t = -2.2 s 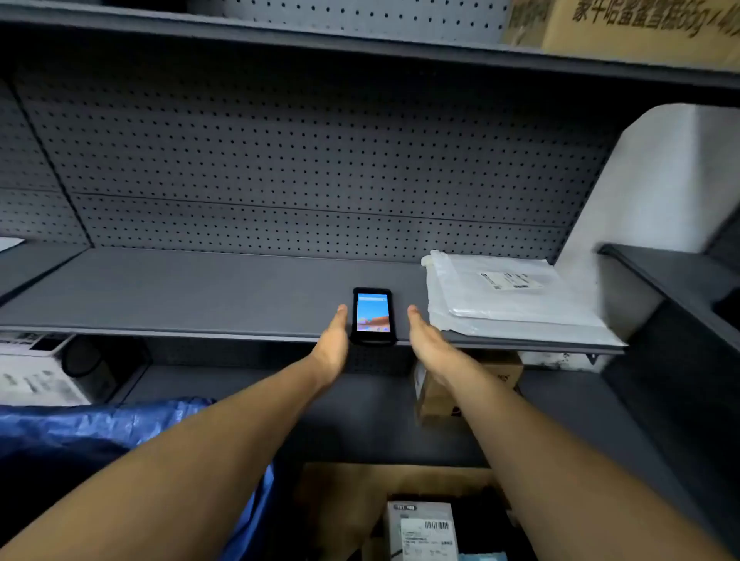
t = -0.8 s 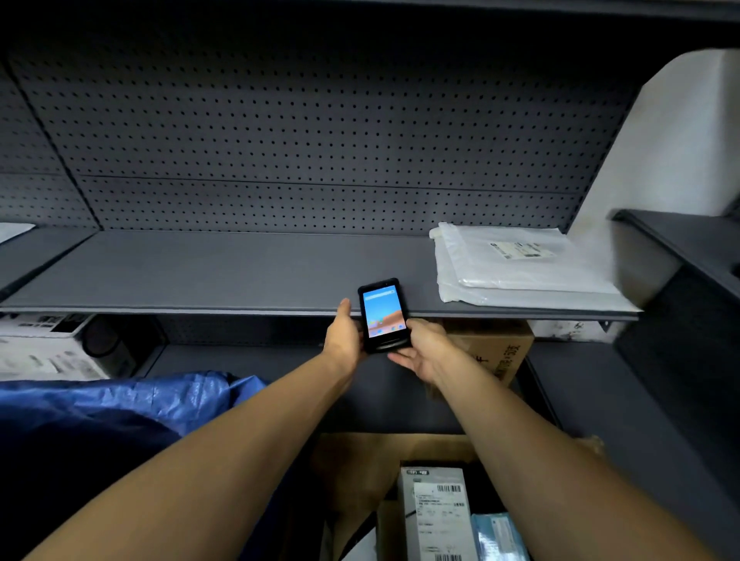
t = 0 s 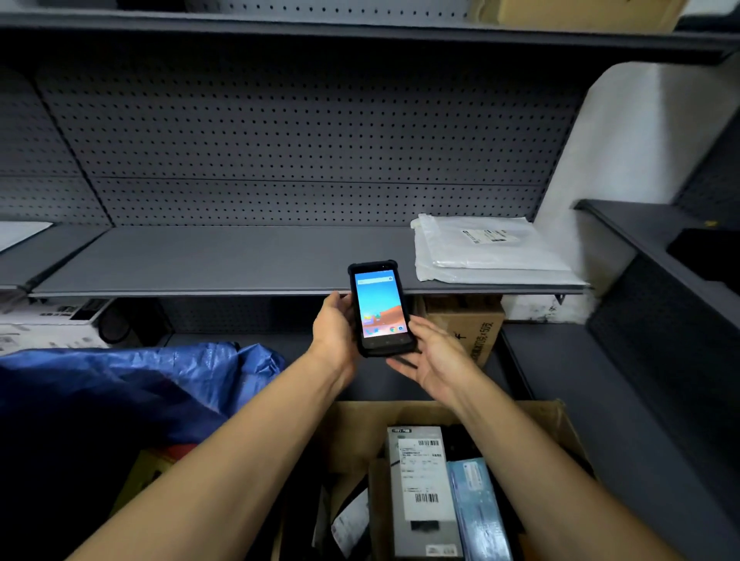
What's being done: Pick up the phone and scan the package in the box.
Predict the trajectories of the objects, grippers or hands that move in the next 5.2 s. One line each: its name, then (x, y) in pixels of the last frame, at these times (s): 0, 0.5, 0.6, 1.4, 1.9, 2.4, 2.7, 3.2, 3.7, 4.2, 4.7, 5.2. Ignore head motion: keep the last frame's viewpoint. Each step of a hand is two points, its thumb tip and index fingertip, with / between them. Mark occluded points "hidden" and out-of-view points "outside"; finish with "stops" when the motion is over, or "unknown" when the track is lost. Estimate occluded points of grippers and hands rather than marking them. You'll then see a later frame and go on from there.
black handheld scanner phone: (382, 308) (402, 347) (408, 355) (475, 416) (505, 418) (535, 415) (546, 421) (519, 460) (500, 469) (505, 477) (492, 478) (482, 481)
gray box with shipping label: (422, 492) (422, 492) (422, 492) (422, 492) (422, 492) (422, 492) (422, 492) (422, 492) (422, 492) (413, 474) (397, 475) (399, 473)
left hand: (341, 297)/(369, 301) (371, 367)/(387, 330) (379, 378)/(390, 335) (429, 388)/(445, 397) (442, 395)/(441, 360) (434, 443)/(415, 390) (433, 449)/(413, 400) (427, 487)/(409, 443) (434, 519)/(399, 478) (472, 559)/(427, 499) outside/(401, 506) (439, 554)/(378, 496)
right hand: (407, 327)/(403, 318) (438, 368)/(426, 355) (446, 375)/(432, 360) (502, 374)/(443, 374) (544, 375)/(467, 386) (520, 422)/(547, 375) (529, 441)/(567, 393) (506, 470)/(536, 429) (490, 480)/(513, 443) (496, 485)/(519, 447) (482, 483)/(504, 448) (475, 493)/(493, 453)

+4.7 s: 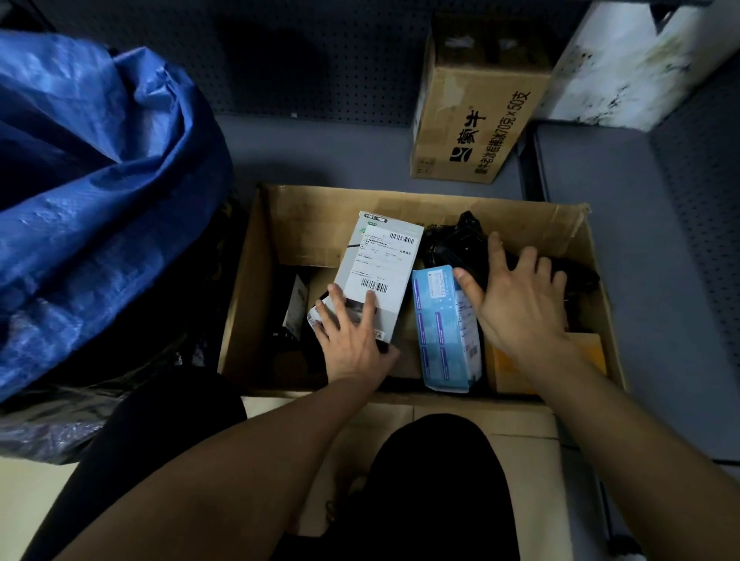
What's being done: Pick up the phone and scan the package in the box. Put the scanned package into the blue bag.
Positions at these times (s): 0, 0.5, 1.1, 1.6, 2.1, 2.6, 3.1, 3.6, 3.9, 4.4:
black handheld scanner phone: (476, 261) (464, 264) (454, 310) (436, 330) (448, 336) (542, 112) outside outside outside outside
gray box with shipping label: (377, 275) (377, 273) (372, 257) (352, 223) (344, 212) (273, 57) hidden hidden outside outside
left hand: (397, 346)/(365, 292) (401, 336)/(339, 280) (382, 331)/(333, 256) (352, 315)/(294, 222) (346, 309)/(281, 211) (320, 221)/(188, 57) outside outside outside outside
right hand: (463, 266)/(503, 232) (451, 276)/(486, 238) (446, 261)/(431, 313) (434, 271)/(404, 339) (432, 257)/(415, 337) (497, 137)/(628, 46) outside outside outside outside

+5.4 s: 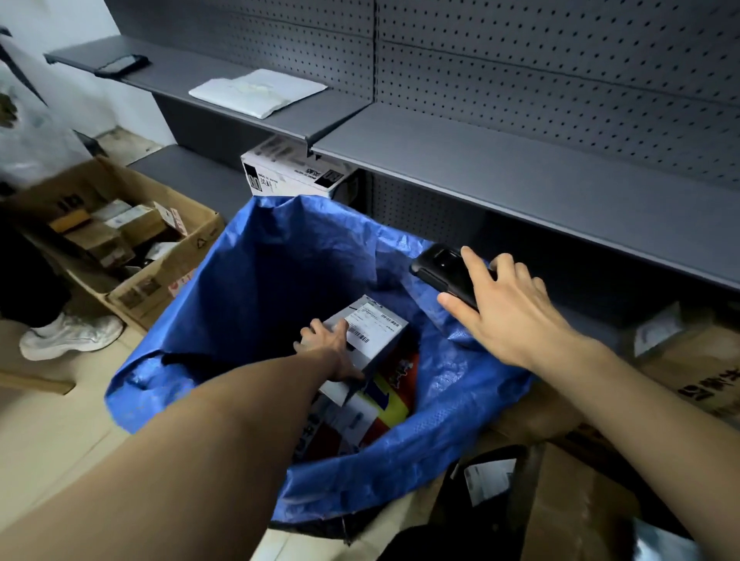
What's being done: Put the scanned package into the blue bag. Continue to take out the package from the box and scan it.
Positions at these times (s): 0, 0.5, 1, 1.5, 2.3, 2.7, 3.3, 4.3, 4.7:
black handheld scanner phone: (451, 275) (450, 282) (446, 288) (538, 304) outside outside outside outside outside
gray box with shipping label: (361, 341) (388, 368) (388, 378) (388, 378) hidden hidden hidden hidden hidden
light blue box with shipping label: (667, 544) (667, 544) (667, 544) (667, 544) (667, 544) (667, 544) (667, 544) outside outside
left hand: (367, 380)/(343, 332) (401, 387)/(363, 327) (373, 319)/(354, 291) (423, 297)/(398, 259) outside outside outside outside/(653, 549) outside/(695, 554)
right hand: (445, 292)/(470, 243) (446, 298)/(469, 253) (439, 304)/(468, 257) (524, 322)/(576, 275) outside outside outside outside outside

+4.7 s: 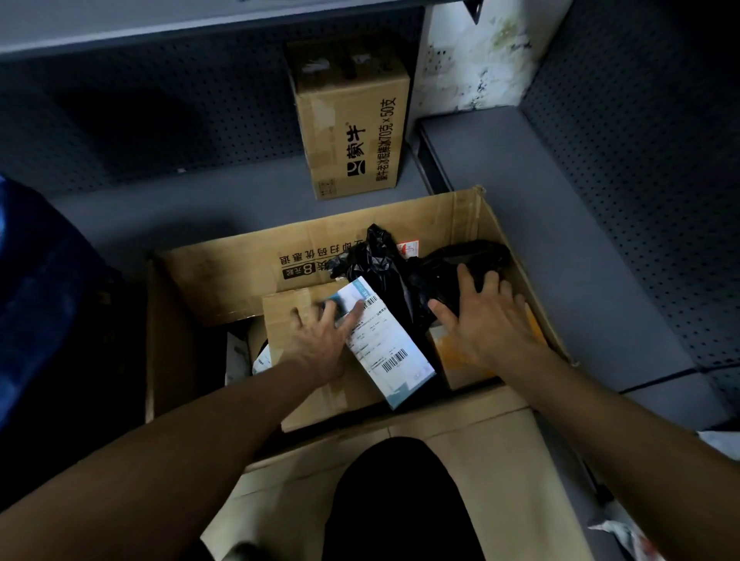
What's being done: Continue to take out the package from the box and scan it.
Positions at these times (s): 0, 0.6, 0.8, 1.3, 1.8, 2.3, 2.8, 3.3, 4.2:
black handheld scanner phone: (445, 287) (456, 290) (449, 285) (425, 284) (356, 329) (353, 330) (401, 174) (370, 85) outside
light blue box with shipping label: (379, 342) (379, 345) (361, 342) (285, 290) (252, 255) (240, 249) (214, 215) (98, 145) outside
left hand: (350, 363)/(359, 294) (346, 336)/(380, 288) (336, 360)/(359, 300) (281, 330)/(264, 264) (251, 297)/(229, 211) (238, 292)/(212, 202) (226, 270)/(158, 158) (134, 223)/outside outside
right hand: (436, 296)/(467, 261) (447, 298)/(478, 265) (439, 293)/(471, 260) (410, 247)/(414, 276) (346, 271)/(329, 343) (339, 269)/(332, 341) (374, 193)/(446, 131) (335, 105)/(436, 26) outside

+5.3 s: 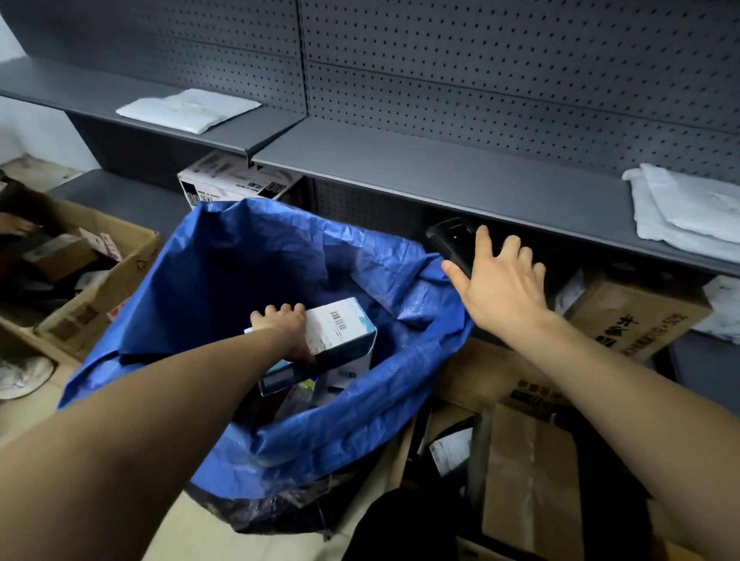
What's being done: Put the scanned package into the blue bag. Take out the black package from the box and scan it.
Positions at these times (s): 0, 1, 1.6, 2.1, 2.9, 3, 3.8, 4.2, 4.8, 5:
black handheld scanner phone: (461, 246) (421, 256) (410, 265) (467, 274) outside outside outside outside outside outside
light blue box with shipping label: (314, 339) (356, 358) (359, 354) (359, 354) hidden hidden hidden hidden hidden hidden
black plastic package with white label: (599, 473) (599, 473) (599, 473) (599, 473) (599, 473) (599, 473) (599, 473) (600, 470) (605, 478) (612, 463)
left hand: (318, 370)/(298, 316) (380, 334)/(326, 312) (345, 306)/(314, 281) (370, 293)/(341, 260) (617, 367)/(584, 312) (638, 385)/(603, 330) (681, 477)/(656, 426) (660, 480)/(656, 454) (670, 487)/(651, 449) (671, 484)/(667, 444)
right hand: (449, 260)/(490, 225) (414, 270)/(448, 234) (402, 277)/(436, 238) (454, 285)/(497, 250) (735, 385)/outside outside outside outside outside outside

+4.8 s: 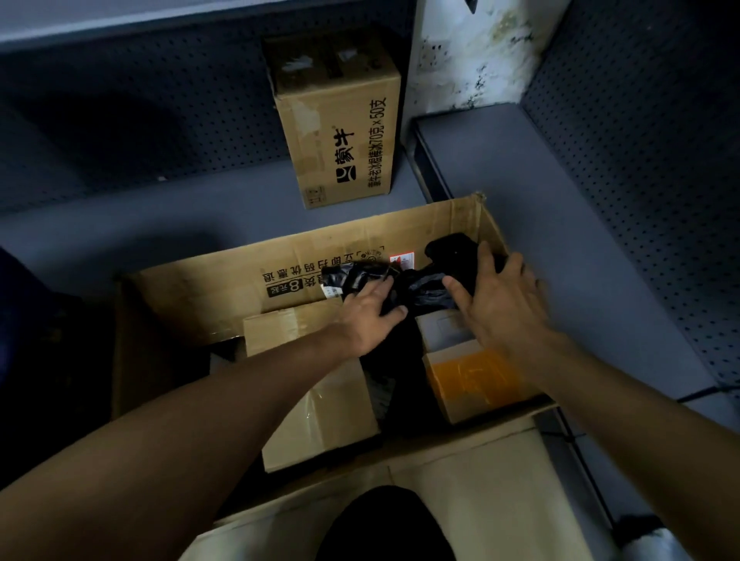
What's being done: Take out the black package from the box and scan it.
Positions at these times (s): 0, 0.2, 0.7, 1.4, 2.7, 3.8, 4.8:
black handheld scanner phone: (461, 263) (456, 260) (412, 256) (396, 272) (379, 287) (62, 430) hidden
black plastic package with white label: (386, 318) (373, 307) (313, 344) (304, 368) (285, 356) (4, 184) outside
left hand: (404, 307)/(389, 274) (384, 314)/(377, 269) (228, 434)/(240, 360) (294, 410)/(284, 322) (291, 396)/(265, 329) outside outside
right hand: (450, 273)/(490, 239) (444, 270)/(484, 236) (397, 269)/(442, 236) (384, 285)/(423, 242) (368, 301)/(404, 258) outside/(54, 363) unknown

